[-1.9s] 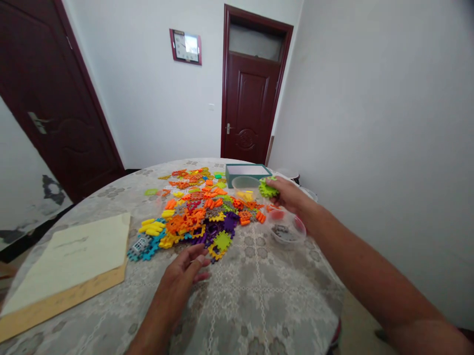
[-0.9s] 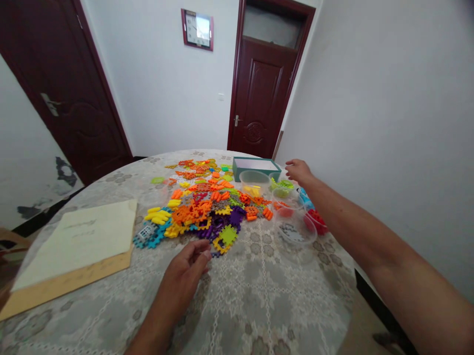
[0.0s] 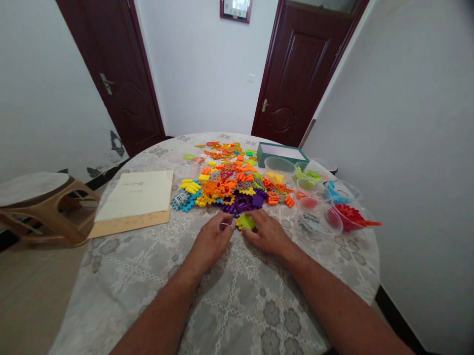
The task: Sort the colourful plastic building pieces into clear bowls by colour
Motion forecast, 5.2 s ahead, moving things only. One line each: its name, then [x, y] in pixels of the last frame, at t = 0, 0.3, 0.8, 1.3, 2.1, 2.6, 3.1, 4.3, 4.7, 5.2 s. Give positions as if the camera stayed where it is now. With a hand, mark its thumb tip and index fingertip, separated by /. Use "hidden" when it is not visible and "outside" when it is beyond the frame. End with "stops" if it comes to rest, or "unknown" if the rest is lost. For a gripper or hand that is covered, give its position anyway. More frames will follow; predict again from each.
lime green square piece: [247, 222] [244, 225] [245, 226] [292, 177] hidden hidden hidden hidden hidden hidden
orange ridged piece: [273, 197] [273, 197] [273, 197] [273, 197] [273, 197] [273, 197] [271, 199] [267, 216] [273, 206] [269, 211]
orange ridged piece: [290, 201] [290, 201] [290, 201] [290, 201] [290, 201] hidden hidden hidden hidden [258, 211]
right hand: [245, 228]/[245, 216] [250, 217]/[249, 234] [250, 222]/[246, 217] [297, 180]/[295, 178] [292, 182]/[288, 180] [279, 203]/[281, 199] [269, 204]/[269, 197] [265, 224]/[262, 218] [268, 210]/[263, 202] [266, 216]/[260, 203]

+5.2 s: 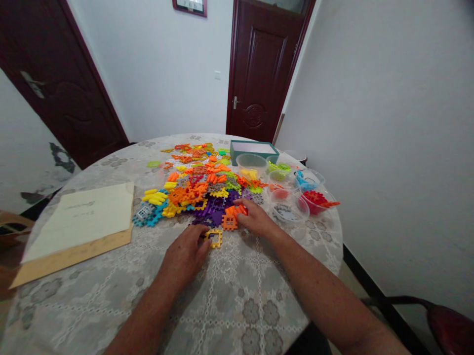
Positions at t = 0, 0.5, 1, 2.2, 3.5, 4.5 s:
orange square grid piece: [230, 222] [230, 222] [230, 222] [248, 227] [235, 218] [225, 203]
orange ridged piece: [241, 211] [233, 219] [236, 219] [225, 218] [227, 215] [272, 182]
orange ridged piece: [232, 212] [224, 215] [223, 216] hidden [227, 212] [272, 182]
left hand: [208, 240]/[210, 232] [210, 240]/[211, 231] [210, 244]/[213, 233] [215, 239]/[213, 228] [212, 239]/[211, 224] [217, 210]/[221, 202]
right hand: [240, 216]/[233, 204] [230, 227]/[226, 215] [236, 226]/[230, 222] [229, 221]/[225, 213] [228, 218]/[225, 208] [265, 184]/[259, 173]

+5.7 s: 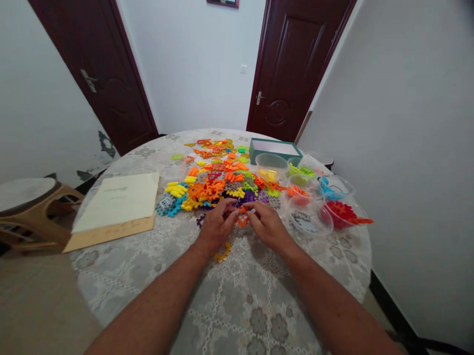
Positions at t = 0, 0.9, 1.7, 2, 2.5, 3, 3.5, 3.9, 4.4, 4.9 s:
yellow square frame piece: [223, 252] [224, 249] [244, 207] [249, 207] [283, 159] hidden hidden hidden hidden hidden
orange square grid piece: [242, 217] [292, 192] [300, 191] [300, 191] hidden hidden hidden hidden hidden hidden
small purple building piece: hidden hidden hidden hidden [248, 200] [248, 200] [251, 208] [247, 214] [247, 221] [247, 221]
left hand: [239, 212]/[238, 203] [224, 259]/[223, 248] [239, 203]/[245, 209] [243, 205]/[243, 211] [255, 233]/[252, 235] [257, 234]/[255, 233] [242, 219]/[241, 218] [239, 222]/[238, 219] [241, 229]/[238, 222] [241, 230]/[239, 222]
right hand: [247, 214]/[241, 207] [301, 192]/[293, 186] [257, 209]/[250, 206] [259, 208]/[258, 209] [292, 159]/[290, 160] [259, 194]/[254, 189] [253, 214]/[247, 205] [253, 216]/[245, 209] [259, 209]/[255, 212] [257, 211]/[251, 202]

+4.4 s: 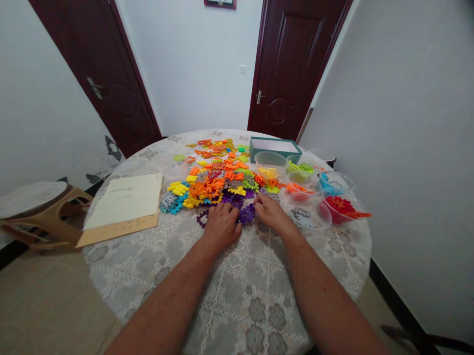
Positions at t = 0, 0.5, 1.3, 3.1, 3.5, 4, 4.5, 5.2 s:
small purple building piece: [247, 215] [247, 215] [246, 215] [265, 149] stops
grey square grid piece: [273, 198] [273, 198] [273, 198] [273, 198] [267, 204] [258, 212] [248, 220] [249, 221]
left hand: [240, 224]/[237, 218] [240, 226]/[238, 217] [236, 216]/[240, 209] [240, 215]/[242, 219] [235, 210]/[237, 210] [237, 216]/[239, 211] [238, 221]/[243, 210] [239, 211]/[240, 207]
right hand: [258, 204]/[254, 208] [256, 207]/[250, 199] [251, 218]/[249, 214] [266, 131]/[270, 129] [260, 178]/[254, 174] [257, 200]/[259, 192] [249, 223]/[243, 215] [255, 225]/[250, 216]

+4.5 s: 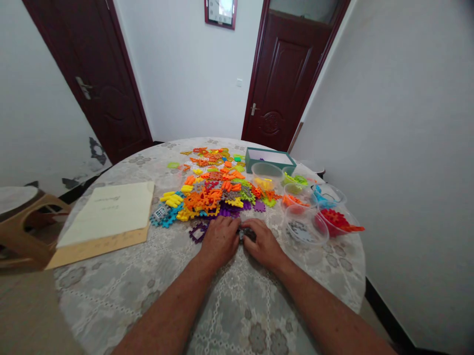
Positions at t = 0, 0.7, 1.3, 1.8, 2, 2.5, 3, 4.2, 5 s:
grey square grid piece: [247, 234] [247, 235] [250, 221] [249, 223] [249, 223] [286, 212] [296, 224] [303, 235] hidden
purple square frame piece: [239, 222] [239, 222] [239, 222] [239, 222] [239, 222] [239, 222] [239, 222] [245, 236] [245, 236]
left hand: [237, 235]/[241, 223] [238, 225]/[238, 220] [241, 220]/[240, 219] [249, 225]/[245, 220] [251, 225]/[244, 221] [243, 220]/[241, 223] [232, 230]/[233, 220] [204, 244]/[202, 225] [187, 241]/[190, 238]
right hand: [248, 237]/[241, 228] [254, 239]/[248, 230] [258, 224]/[256, 217] [254, 224]/[253, 217] [254, 225]/[253, 217] [286, 214]/[285, 204] [303, 210]/[301, 201] [249, 231]/[242, 226] [249, 232]/[241, 226]

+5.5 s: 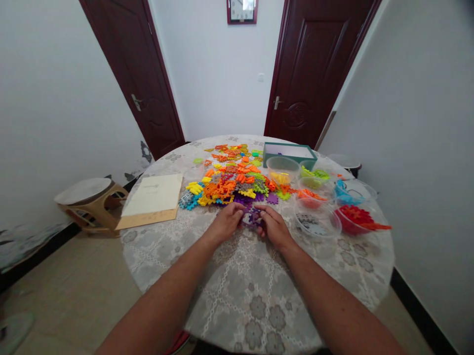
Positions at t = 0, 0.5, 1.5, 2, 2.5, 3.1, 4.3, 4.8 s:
purple square frame piece: [256, 218] [259, 214] [259, 218] [260, 220] [262, 214] [254, 213] [279, 138] [266, 150]
purple square frame piece: [249, 217] [254, 214] [264, 217] [262, 218] [259, 211] [243, 209] [272, 137] hidden
purple solid square piece: [232, 215] [232, 215] [250, 220] [260, 220] [262, 215] [255, 214] [280, 138] hidden
left hand: [243, 212]/[247, 212] [233, 223]/[230, 213] [245, 227]/[249, 224] [240, 221]/[241, 203] [253, 211]/[254, 206] [253, 216]/[254, 209] [249, 210]/[253, 220] [250, 212]/[253, 221]
right hand: [261, 212]/[254, 207] [259, 216]/[256, 207] [258, 220]/[254, 209] [260, 222]/[257, 212] unknown

